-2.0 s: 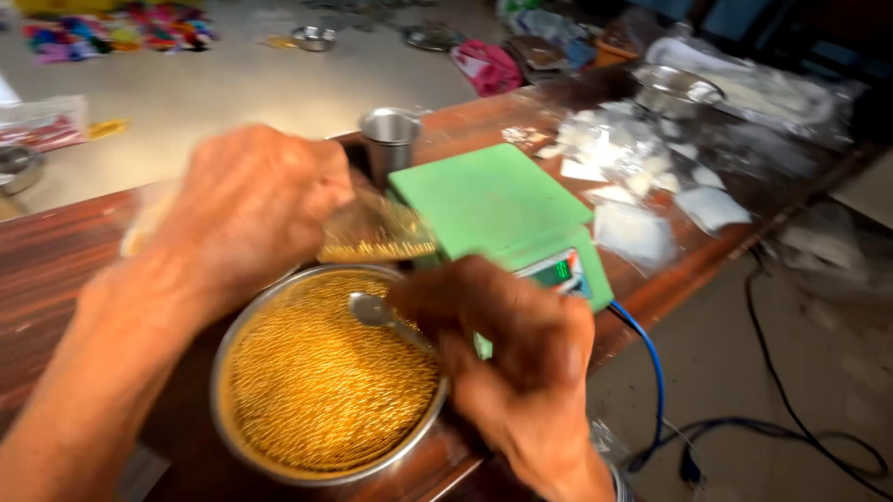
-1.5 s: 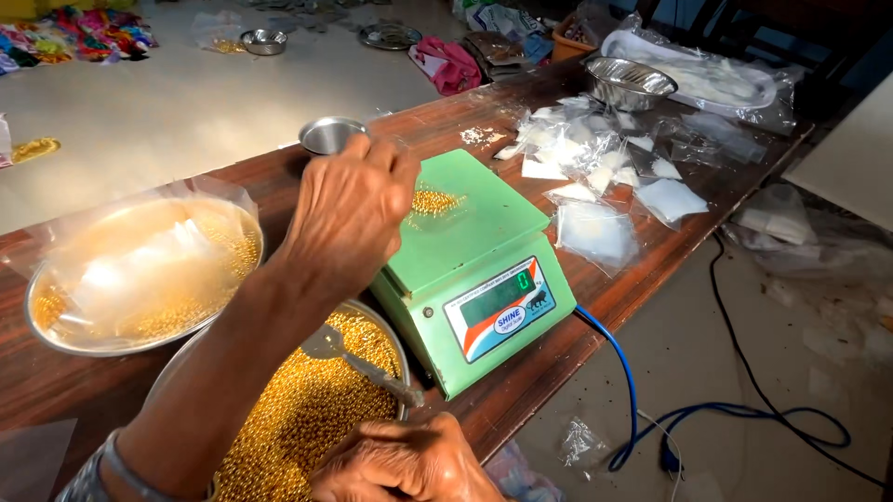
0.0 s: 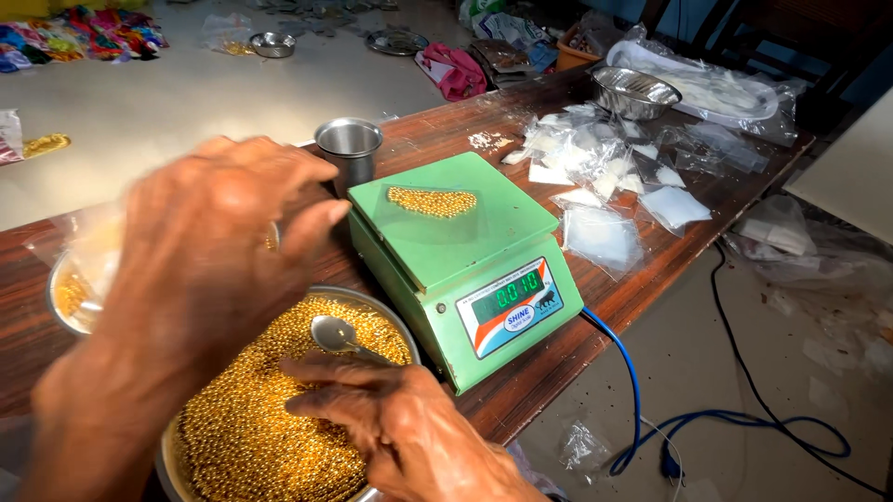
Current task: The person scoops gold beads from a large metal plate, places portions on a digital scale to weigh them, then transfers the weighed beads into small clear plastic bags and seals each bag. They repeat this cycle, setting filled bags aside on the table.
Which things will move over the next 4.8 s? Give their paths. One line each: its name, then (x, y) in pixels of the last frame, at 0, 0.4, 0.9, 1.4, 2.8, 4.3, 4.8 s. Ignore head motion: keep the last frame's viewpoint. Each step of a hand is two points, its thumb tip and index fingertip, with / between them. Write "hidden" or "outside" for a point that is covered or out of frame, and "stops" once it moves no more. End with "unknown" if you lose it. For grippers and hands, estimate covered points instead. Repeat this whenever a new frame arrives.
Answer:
small clear plastic bag with gold beads: (431, 213) (431, 213) (436, 198) (289, 237) (288, 73) (249, 194) hidden
left hand: (332, 212)/(322, 176) (369, 204)/(352, 171) (378, 217)/(381, 199) (218, 199)/(178, 219) (294, 171)/(318, 156) (150, 214)/(152, 204) outside
right hand: (379, 388)/(309, 408) (484, 279)/(512, 204) (493, 259)/(491, 223) (339, 227)/(344, 199) (321, 70)/(304, 63) (239, 174)/(244, 164) (294, 435)/(264, 399)

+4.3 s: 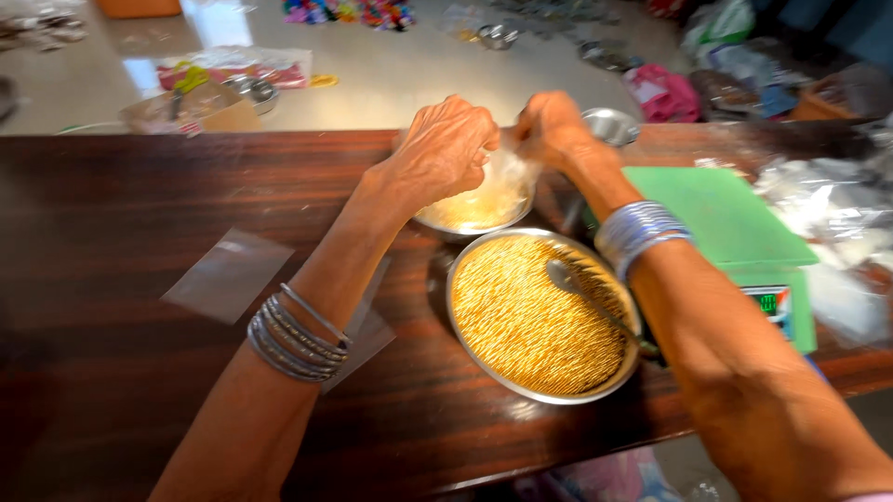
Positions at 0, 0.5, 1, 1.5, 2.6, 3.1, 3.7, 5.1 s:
small clear plastic bag: (359, 342) (344, 340) (335, 345) (386, 419) (497, 344) (526, 331) (542, 339) (523, 318)
left hand: (476, 159)/(480, 152) (372, 378)/(336, 309) (375, 398)/(341, 360) outside/(383, 434) (484, 334)/(413, 295) (555, 389)/(508, 305) (498, 393)/(509, 330) (500, 360)/(499, 289)
right hand: (511, 146)/(518, 139) (577, 357)/(554, 322) (530, 368)/(526, 327) (551, 350)/(542, 327) (553, 333)/(554, 341) (536, 345)/(560, 360) (539, 355)/(565, 377) (531, 398)/(516, 362)

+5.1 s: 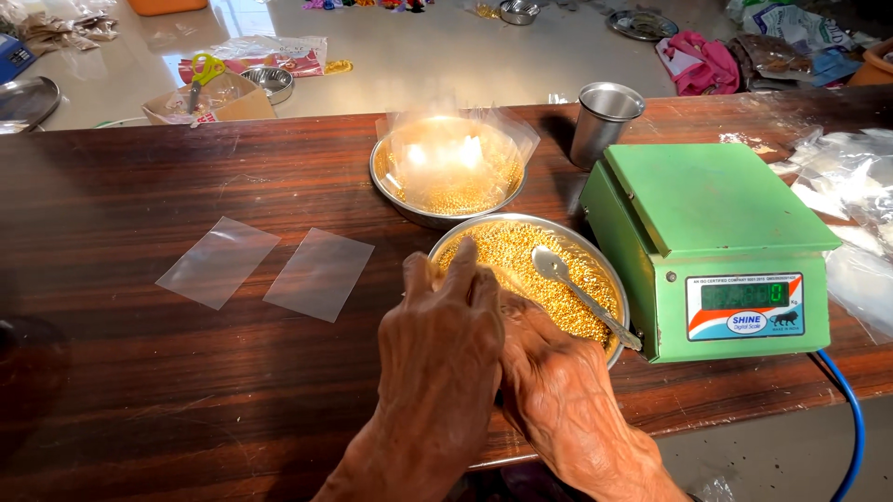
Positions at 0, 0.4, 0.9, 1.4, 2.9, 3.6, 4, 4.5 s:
small clear plastic bag: (500, 293) (498, 287) (495, 280) (495, 276) (510, 278) (486, 260) (507, 278) (502, 274)
left hand: (476, 335)/(475, 263) (484, 324)/(487, 265) (459, 301)/(465, 259) (449, 286)/(459, 250) (494, 309)/(464, 270) (472, 281)/(460, 235) (487, 304)/(478, 260) (485, 301)/(469, 269)
right hand: (509, 374)/(491, 337) (497, 382)/(465, 333) (523, 353)/(556, 319) (512, 305)/(523, 293) (566, 263)/(541, 242) (516, 327)/(517, 297) (551, 269)/(537, 256) (571, 269)/(528, 252)

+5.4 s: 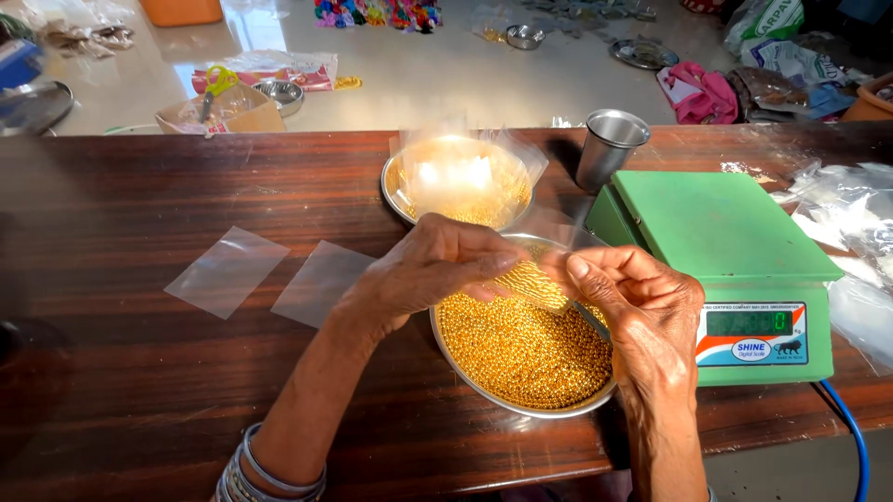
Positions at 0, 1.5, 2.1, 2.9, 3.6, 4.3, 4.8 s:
small clear plastic bag: (534, 268) (541, 290) (541, 309) (699, 182) (680, 199) stops
left hand: (512, 269)/(523, 262) (514, 252)/(540, 238) (544, 301)/(538, 278) (661, 192)/(656, 196) (623, 226)/(681, 171) (603, 197)/(614, 148) (614, 211)/(623, 162)
right hand: (574, 266)/(570, 260) (573, 289)/(579, 263) (578, 313)/(583, 299) (771, 195)/(764, 182) (824, 229)/(827, 205) outside outside

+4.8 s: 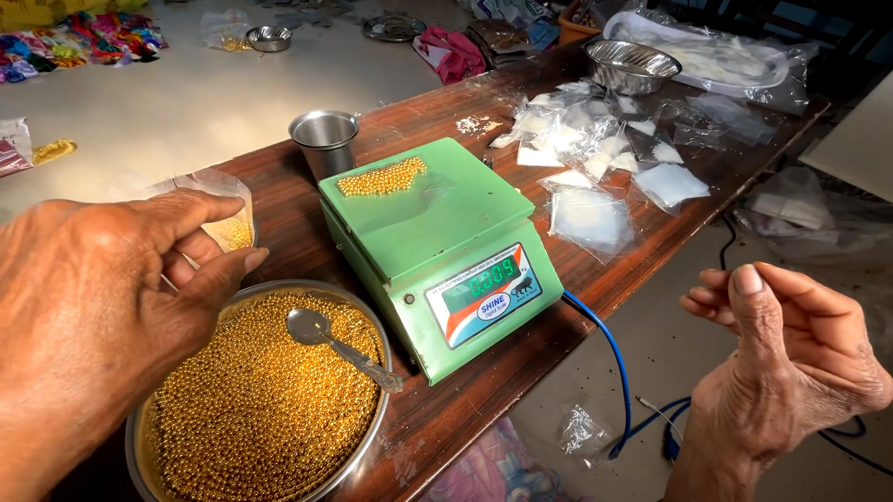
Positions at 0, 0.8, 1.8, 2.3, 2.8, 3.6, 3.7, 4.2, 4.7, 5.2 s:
small clear plastic bag: (386, 191) (386, 191) (387, 186) (403, 183) (387, 176) (199, 248) (192, 245) (262, 66) (275, 143) (281, 183)
left hand: (246, 261)/(236, 198) (257, 269)/(252, 225) (398, 238)/(359, 196) (348, 210)/(335, 170) (337, 212)/(347, 191) (37, 209)/(43, 209) (16, 204)/(28, 206) (248, 197)/(258, 184) (216, 195)/(229, 188) (201, 222)/(203, 208)
right hand: (751, 264)/(760, 266) (746, 264)/(757, 264) (651, 240)/(651, 248) (560, 224)/(570, 213) (444, 158)/(442, 145) (144, 273)/(136, 177) (108, 258)/(118, 207) (238, 34)/(223, 27) (223, 125)/(217, 101) (248, 178)/(238, 160)

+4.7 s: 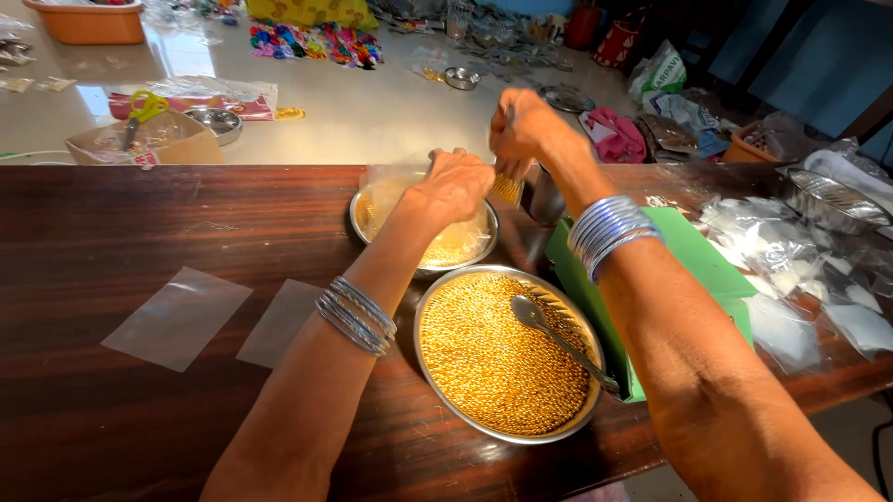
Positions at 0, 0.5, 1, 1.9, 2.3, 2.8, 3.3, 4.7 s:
small clear plastic bag: (511, 170) (490, 202) hidden hidden hidden hidden hidden hidden
small clear plastic bag: (279, 325) (279, 325) (279, 325) (429, 397) (500, 389) (441, 430) (368, 432) (365, 486)
left hand: (468, 195)/(479, 193) (464, 212)/(472, 202) (366, 276)/(359, 282) (403, 428)/(392, 377) (517, 437)/(499, 422) (433, 482)/(417, 439) (404, 461)/(433, 430) outside/(353, 460)
right hand: (498, 147)/(503, 129) (483, 190)/(481, 174) (561, 368)/(557, 332) (514, 452)/(492, 407) (562, 392)/(552, 361) (443, 482)/(450, 455) (444, 445)/(449, 431) unknown

